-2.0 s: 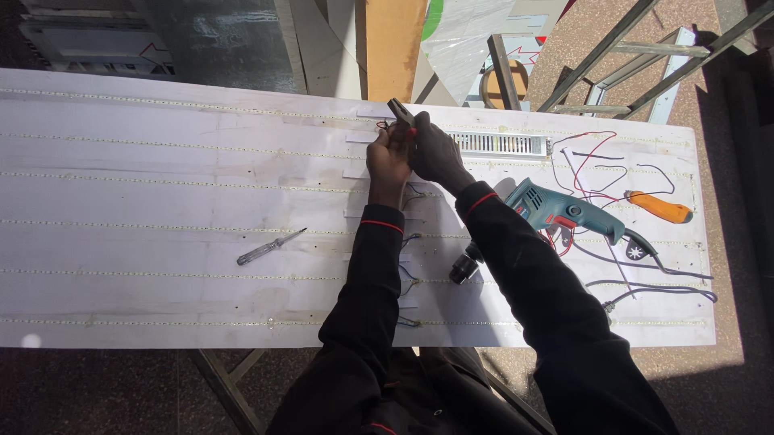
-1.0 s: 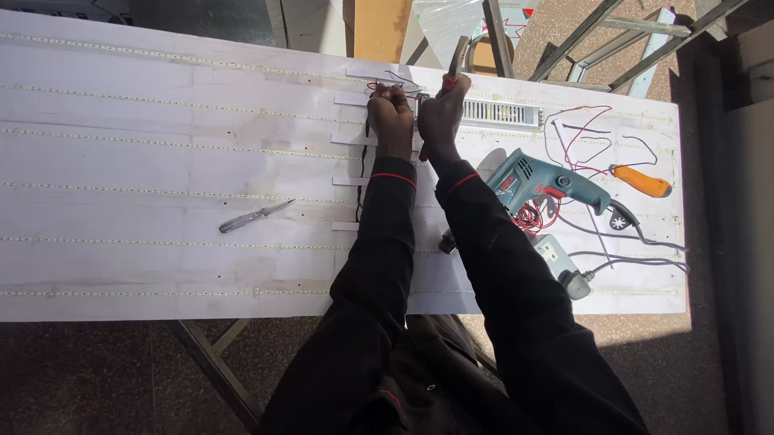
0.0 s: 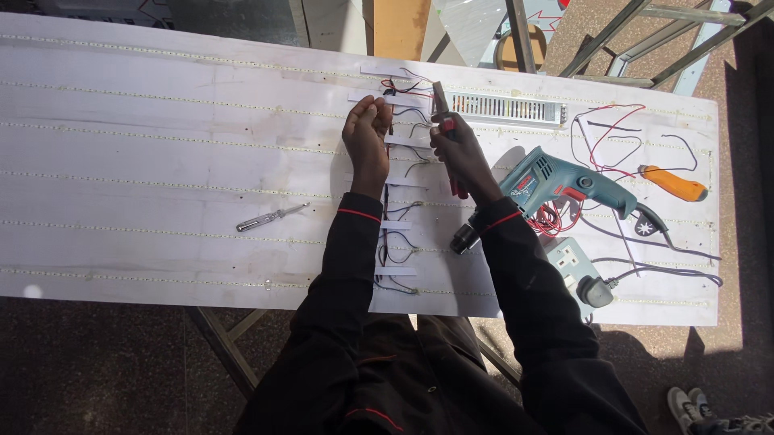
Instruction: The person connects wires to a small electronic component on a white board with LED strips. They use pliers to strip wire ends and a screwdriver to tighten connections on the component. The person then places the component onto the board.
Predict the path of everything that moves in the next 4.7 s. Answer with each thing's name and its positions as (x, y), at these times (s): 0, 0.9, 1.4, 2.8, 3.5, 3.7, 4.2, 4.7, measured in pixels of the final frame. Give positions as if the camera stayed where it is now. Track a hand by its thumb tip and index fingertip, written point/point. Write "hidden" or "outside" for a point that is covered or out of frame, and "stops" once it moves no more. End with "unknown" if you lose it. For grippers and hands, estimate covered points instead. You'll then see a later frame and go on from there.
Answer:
red-handled pliers: (446, 126) (440, 71) (424, 67) (438, 86) (469, 88) (456, 118) (425, 145) (427, 154)
red and black lead wires: (389, 89) (415, 75) (400, 82) (396, 78) (397, 72) (394, 83) (410, 76) (405, 67)
left hand: (373, 99)/(371, 87) (420, 55)/(430, 53) (411, 69)/(419, 67) (407, 77)/(406, 65) (389, 70)/(390, 61) (385, 79)/(400, 77) (418, 72)/(429, 51) (397, 66)/(422, 57)
right hand: (428, 132)/(428, 122) (438, 108)/(439, 56) (425, 95)/(416, 35) (417, 97)/(428, 77) (447, 112)/(459, 75) (435, 140)/(444, 103) (414, 167)/(437, 124) (415, 185)/(440, 135)

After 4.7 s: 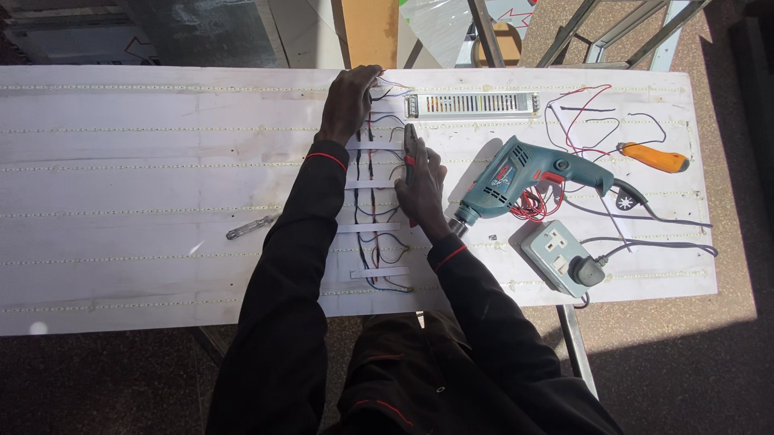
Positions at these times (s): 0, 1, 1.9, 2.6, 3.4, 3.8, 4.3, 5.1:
red-handled pliers: (410, 158) (419, 173) stops
clear tester screwdriver: (259, 224) (262, 223) (446, 173) (462, 111) (476, 59) (466, 26) (463, 25) (453, 12)
slotted metal LED power supply: (472, 104) (472, 104) (472, 104) (480, 99) (485, 91) (492, 81) (492, 81) (477, 112)
red and black lead wires: (380, 79) (372, 90) (372, 90) (372, 90) (372, 90) (372, 95) stops
left hand: (370, 78)/(393, 67) (275, 240)/(269, 220) (382, 158)/(377, 151) (419, 100)/(411, 106) (399, 118)/(403, 110) (395, 116)/(401, 109) (385, 121)/(403, 111) (386, 119)/(402, 112)
right hand: (403, 190)/(421, 139) (337, 219)/(326, 199) (462, 167)/(454, 156) (454, 123)/(455, 92) (460, 97)/(448, 84) (441, 72)/(443, 67) (436, 74)/(438, 72) (441, 138)/(450, 110)

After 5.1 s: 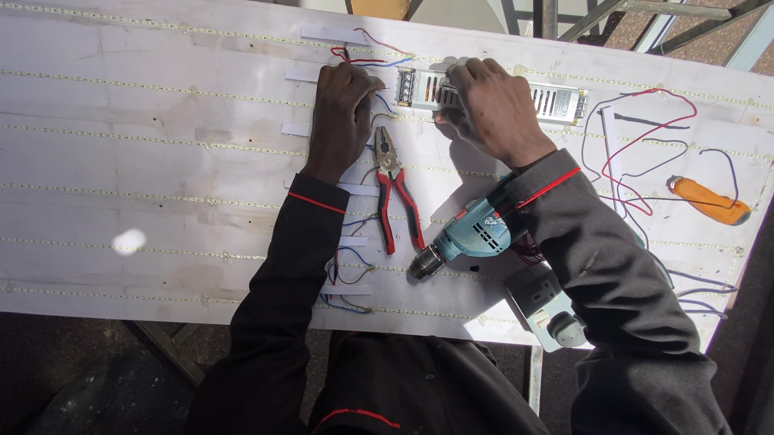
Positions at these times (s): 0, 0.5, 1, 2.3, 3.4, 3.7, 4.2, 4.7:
clear tester screwdriver: (435, 45) (434, 32) (427, 58) (414, 68) (426, 77) (413, 65) (406, 71) (405, 71)
slotted metal LED power supply: (491, 97) (491, 90) (491, 90) (491, 90) (473, 96) (504, 98) (479, 95) (479, 95)
left hand: (362, 97)/(383, 92) (364, 99)/(383, 96) (362, 107)/(384, 97) (404, 113)/(398, 68) (420, 121)/(416, 67) (415, 121)/(414, 67) (363, 93)/(377, 86) (366, 101)/(385, 92)
right hand: (438, 122)/(457, 85) (422, 43)/(413, 39) (411, 64)/(412, 69) (386, 79)/(427, 85) (419, 90)/(417, 89) (404, 77)/(389, 21) (418, 71)/(398, 50) (430, 70)/(400, 61)

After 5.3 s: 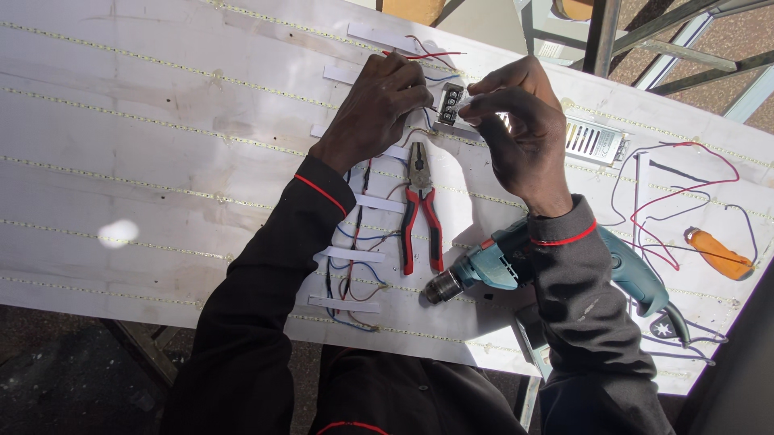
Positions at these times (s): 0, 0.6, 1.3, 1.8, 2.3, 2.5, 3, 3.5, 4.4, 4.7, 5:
clear tester screwdriver: (481, 109) (476, 96) (475, 100) (471, 98) (502, 89) (511, 95) (512, 98) (512, 99) (510, 99) (513, 96) (533, 96)
slotted metal LED power supply: (532, 124) (532, 124) (532, 124) (532, 124) (538, 127) (536, 125) (535, 126) (535, 126) (535, 127) (537, 129) (543, 149)
red and black lead wires: (406, 56) (414, 56) (412, 53) (413, 54) (419, 55) stops
right hand: (474, 110)/(465, 120) (485, 108)/(470, 96) (482, 108)/(475, 86) (482, 112)/(469, 85) (491, 141)/(498, 94) (492, 144)/(495, 94) (487, 141)/(492, 97) (492, 148)/(493, 97) (478, 137)/(492, 97) (489, 140)/(493, 98) (526, 93)/(541, 70)

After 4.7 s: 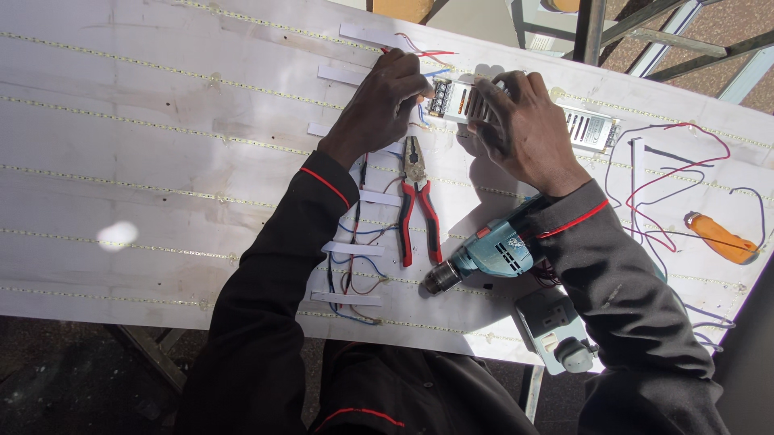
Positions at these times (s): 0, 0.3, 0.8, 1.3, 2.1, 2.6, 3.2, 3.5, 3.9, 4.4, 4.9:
clear tester screwdriver: (499, 86) (512, 79) (468, 76) (467, 80) (461, 85) (456, 88) (462, 90) (447, 90) (433, 84) (450, 80) (442, 83)
slotted metal LED power supply: (524, 116) (523, 129) (523, 129) (523, 129) (523, 129) (523, 129) (523, 129) (523, 129) (523, 129) (503, 136) (493, 133)
left hand: (407, 97)/(425, 105) (422, 98)/(428, 106) (422, 100)/(426, 106) (421, 100)/(425, 107) (419, 97)/(426, 105) (421, 98)/(427, 108) (422, 101)/(426, 107) (422, 99)/(427, 109) (430, 93)/(416, 109) (456, 137)/(464, 71) (459, 126)/(456, 75)
right hand: (479, 130)/(480, 88) (505, 77)/(519, 54) (457, 78)/(469, 74) (445, 81)/(471, 77) (470, 95)/(466, 42) (475, 110)/(456, 45) (448, 89)/(459, 58) (444, 94)/(444, 62) (433, 88)/(426, 64) (467, 74)/(470, 83) (458, 78)/(483, 94)

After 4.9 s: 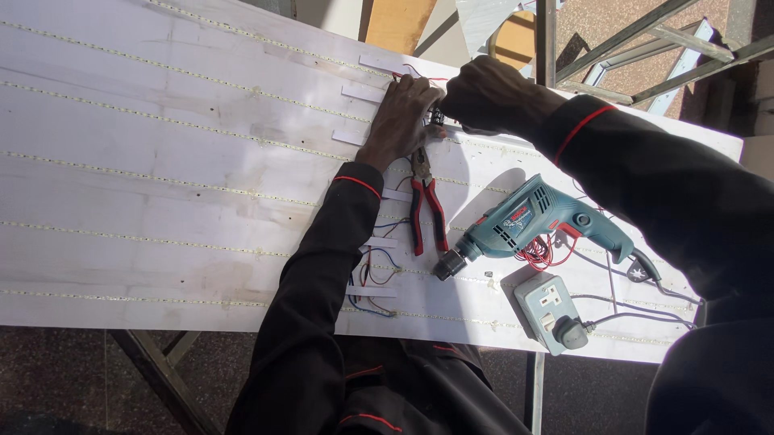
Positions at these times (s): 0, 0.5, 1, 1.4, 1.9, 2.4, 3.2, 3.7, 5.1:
clear tester screwdriver: (441, 104) (458, 111) (473, 94) (485, 97) (479, 96) (475, 99) (464, 87) (461, 90) (447, 88)
slotted metal LED power supply: (490, 133) (462, 121) (491, 130) (491, 130) (491, 130) (491, 130) (491, 130) (518, 138) (487, 138)
red and black lead wires: (410, 77) (408, 77) (425, 74) (429, 102) (421, 103) (421, 105) (417, 112) stops
left hand: (453, 139)/(452, 98) (450, 144)/(449, 101) (422, 96)/(427, 81) (432, 104)/(424, 106) (423, 107)/(419, 108) (423, 108)/(418, 108) (435, 120)/(436, 109) (438, 143)/(436, 108) (439, 149)/(433, 110)
right hand: (453, 101)/(473, 111) (466, 108)/(465, 115) (477, 104)/(475, 90) (478, 104)/(484, 105) (467, 94)/(470, 104) (464, 99)/(465, 103) (451, 97)/(465, 85) (450, 100)/(464, 90) (439, 96)/(447, 87)

